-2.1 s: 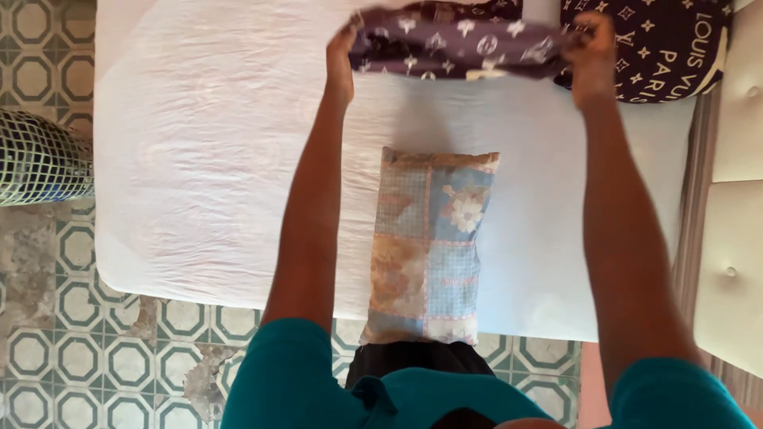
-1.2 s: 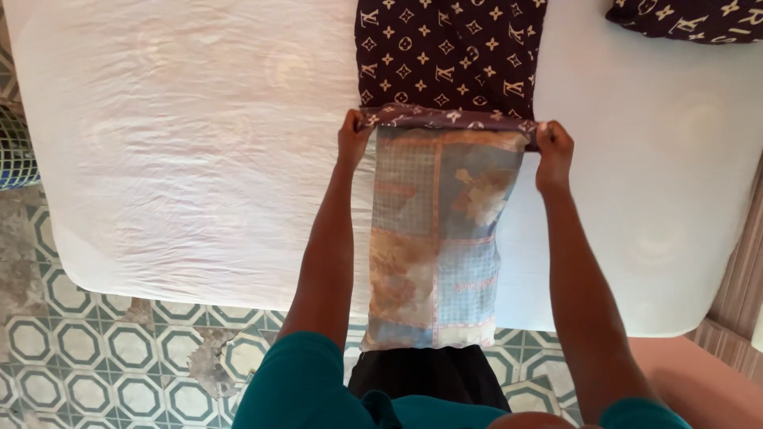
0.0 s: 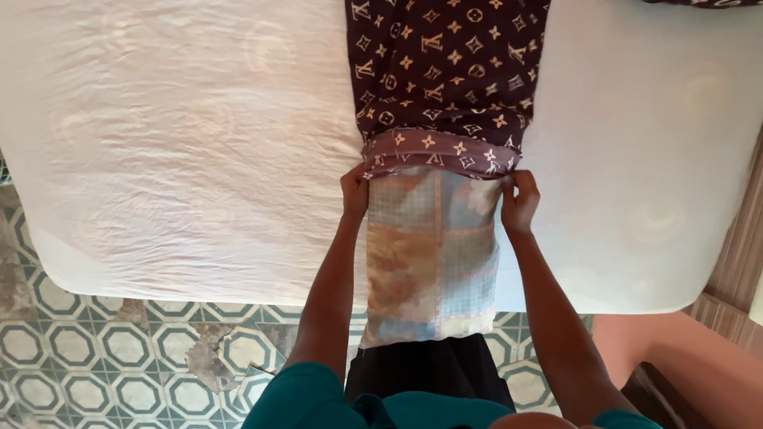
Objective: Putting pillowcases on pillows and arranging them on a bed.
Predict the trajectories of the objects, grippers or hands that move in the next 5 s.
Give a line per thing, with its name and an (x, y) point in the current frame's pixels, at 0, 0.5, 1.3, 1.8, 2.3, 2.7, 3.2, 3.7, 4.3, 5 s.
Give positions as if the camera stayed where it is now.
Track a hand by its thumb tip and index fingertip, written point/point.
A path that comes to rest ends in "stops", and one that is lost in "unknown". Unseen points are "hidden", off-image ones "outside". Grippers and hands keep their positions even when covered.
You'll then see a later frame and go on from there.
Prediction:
dark purple monogram pillowcase: (445, 81) (444, 87) (439, 83) (445, 92) (432, 94) (430, 79) (436, 82) (445, 84) (438, 93) (430, 78)
pastel patchwork pillow: (433, 244) (433, 244) (474, 261) (475, 265) (412, 270) (386, 259) (380, 290) (374, 274) (397, 267) (463, 278)
left hand: (362, 174)/(370, 157) (431, 172)/(428, 141) (506, 201)/(488, 200) (497, 192)/(487, 175) (362, 169)/(367, 136) (351, 141)/(350, 136) (381, 185)/(387, 178) (390, 197)/(394, 183) (384, 204)/(386, 197) (503, 162)/(509, 145)
right hand: (507, 176)/(509, 179) (496, 179)/(503, 157) (459, 179)/(477, 167) (470, 187)/(479, 166) (395, 211)/(415, 182) (359, 207)/(359, 180) (390, 194)/(386, 166) (378, 198)/(378, 172) (374, 199)/(379, 178) (461, 199)/(491, 171)

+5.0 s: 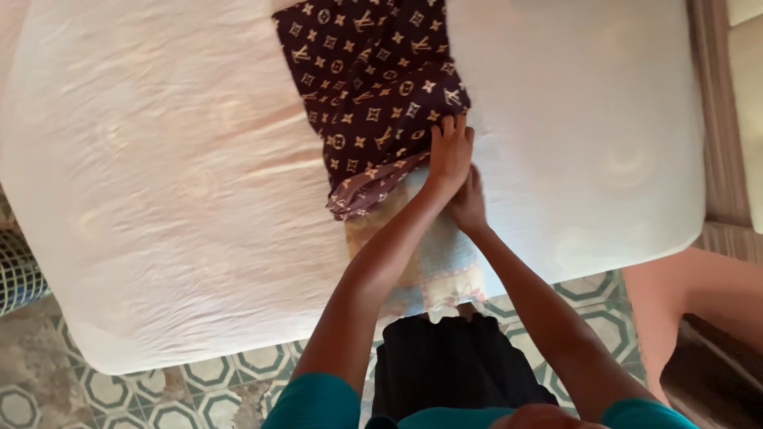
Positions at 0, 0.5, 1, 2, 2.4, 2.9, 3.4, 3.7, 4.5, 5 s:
dark purple monogram pillowcase: (376, 93) (365, 90) (381, 95) (387, 112) (402, 115) (382, 117) (344, 130) (337, 132) (330, 114) (342, 127)
pastel patchwork pillow: (427, 248) (422, 254) (402, 227) (426, 236) (449, 236) (434, 219) (411, 205) (408, 208) (416, 212) (363, 248)
left hand: (464, 147)/(464, 130) (456, 136)/(454, 139) (487, 186)/(488, 186) (344, 187)/(339, 176) (382, 200)/(374, 179) (394, 227)/(391, 220) (341, 234)/(342, 228) (338, 236)/(321, 214) (421, 132)/(417, 129) (449, 185)/(447, 193)
right hand: (438, 192)/(457, 159) (411, 191)/(429, 170) (427, 193)/(430, 175) (361, 244)/(351, 215) (394, 228)/(394, 200) (403, 209)/(403, 200) (360, 224)/(354, 214) (353, 236)/(346, 224) (413, 200)/(433, 158) (396, 215)/(413, 183)

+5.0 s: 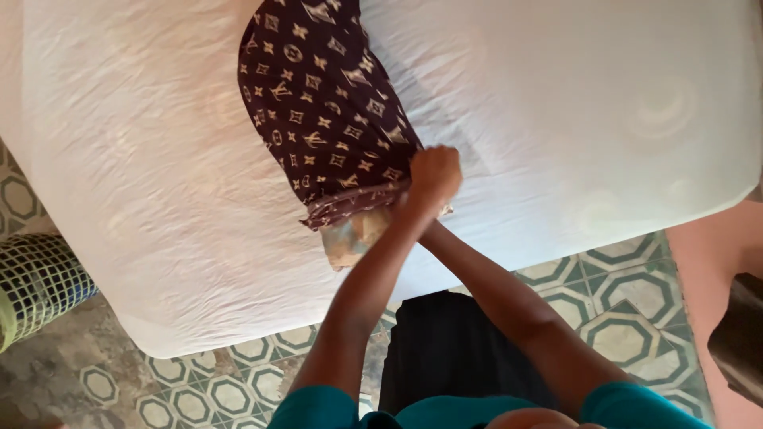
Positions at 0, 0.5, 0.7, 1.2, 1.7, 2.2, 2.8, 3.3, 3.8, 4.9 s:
dark purple monogram pillowcase: (328, 110) (352, 108) (355, 112) (353, 121) (370, 114) (352, 131) (341, 146) (332, 132) (335, 121) (340, 112)
pastel patchwork pillow: (364, 234) (397, 218) (389, 229) (400, 220) (417, 201) (432, 196) (423, 205) (418, 206) hidden hidden
left hand: (448, 160)/(446, 168) (503, 172)/(496, 165) (441, 171)/(427, 137) (342, 211)/(322, 195) (355, 202)/(346, 186) (359, 233)/(358, 217) (304, 241)/(302, 232) (267, 91)/(260, 99) (292, 96)/(296, 106) (305, 105)/(308, 118)
right hand: (395, 197)/(409, 161) (440, 175)/(443, 150) (449, 170)/(448, 150) (384, 268)/(366, 245) (383, 227)/(368, 219) (369, 206)/(368, 206) (371, 255)/(356, 253) (310, 76)/(305, 64) (372, 54)/(366, 55) (403, 90)/(395, 86)

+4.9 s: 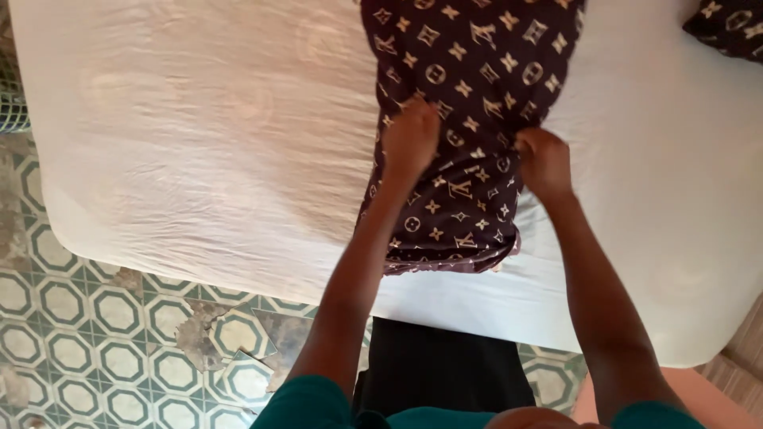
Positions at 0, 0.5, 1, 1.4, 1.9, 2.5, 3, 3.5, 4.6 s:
dark purple monogram pillowcase: (465, 133) (465, 130) (469, 135) (463, 137) (456, 133) (459, 147) (448, 159) (460, 190) (449, 212)
left hand: (434, 105)/(425, 116) (453, 6)/(449, 6) unknown
right hand: (527, 146)/(523, 138) (571, 3)/(571, 7) (570, 37)/(596, 16) (513, 44)/(539, 17) (470, 95)/(498, 57) (517, 271)/(531, 255) (463, 263)/(499, 246) (464, 250)/(483, 244) (403, 289)/(407, 279)

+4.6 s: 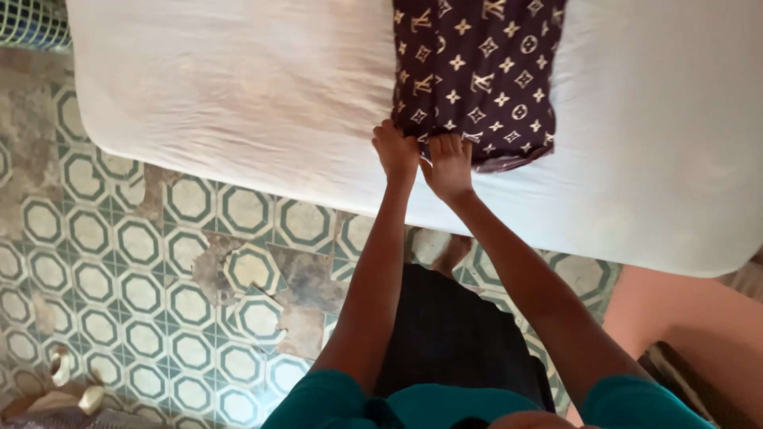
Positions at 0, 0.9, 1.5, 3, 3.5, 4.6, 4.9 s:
dark purple monogram pillowcase: (477, 77) (470, 94) (467, 104) (469, 52) (480, 44) hidden hidden
left hand: (408, 136)/(393, 126) (398, 146)/(400, 146) (383, 158)/(382, 159) (401, 71)/(403, 84) (405, 56)/(395, 61) unknown
right hand: (426, 156)/(431, 140) (543, 143)/(553, 147) (559, 170)/(550, 156) (529, 56)/(530, 61) (569, 36)/(572, 41) unknown

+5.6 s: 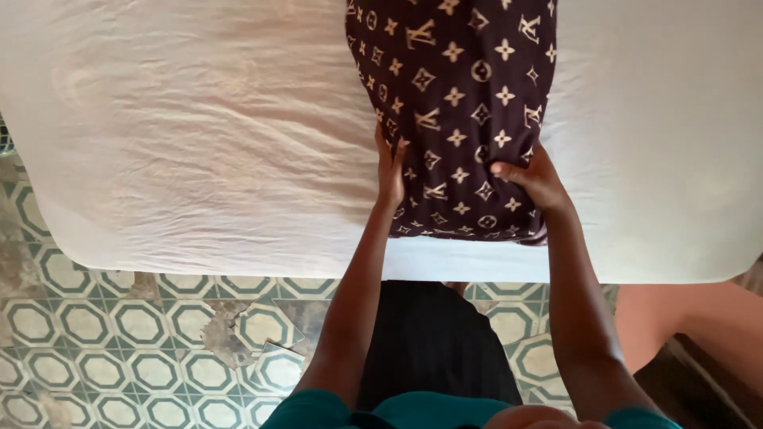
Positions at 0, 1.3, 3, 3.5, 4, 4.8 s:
dark purple monogram pillowcase: (458, 117) (440, 147) (434, 125) (435, 120) (437, 117) (438, 133)
left hand: (403, 140)/(380, 116) (364, 235)/(356, 234) (337, 92)/(341, 103) (310, 5)/(305, 11) (354, 8)/outside (421, 210)/(407, 197)
right hand: (496, 167)/(515, 129) (450, 194)/(446, 188) (518, 74)/(521, 78) unknown

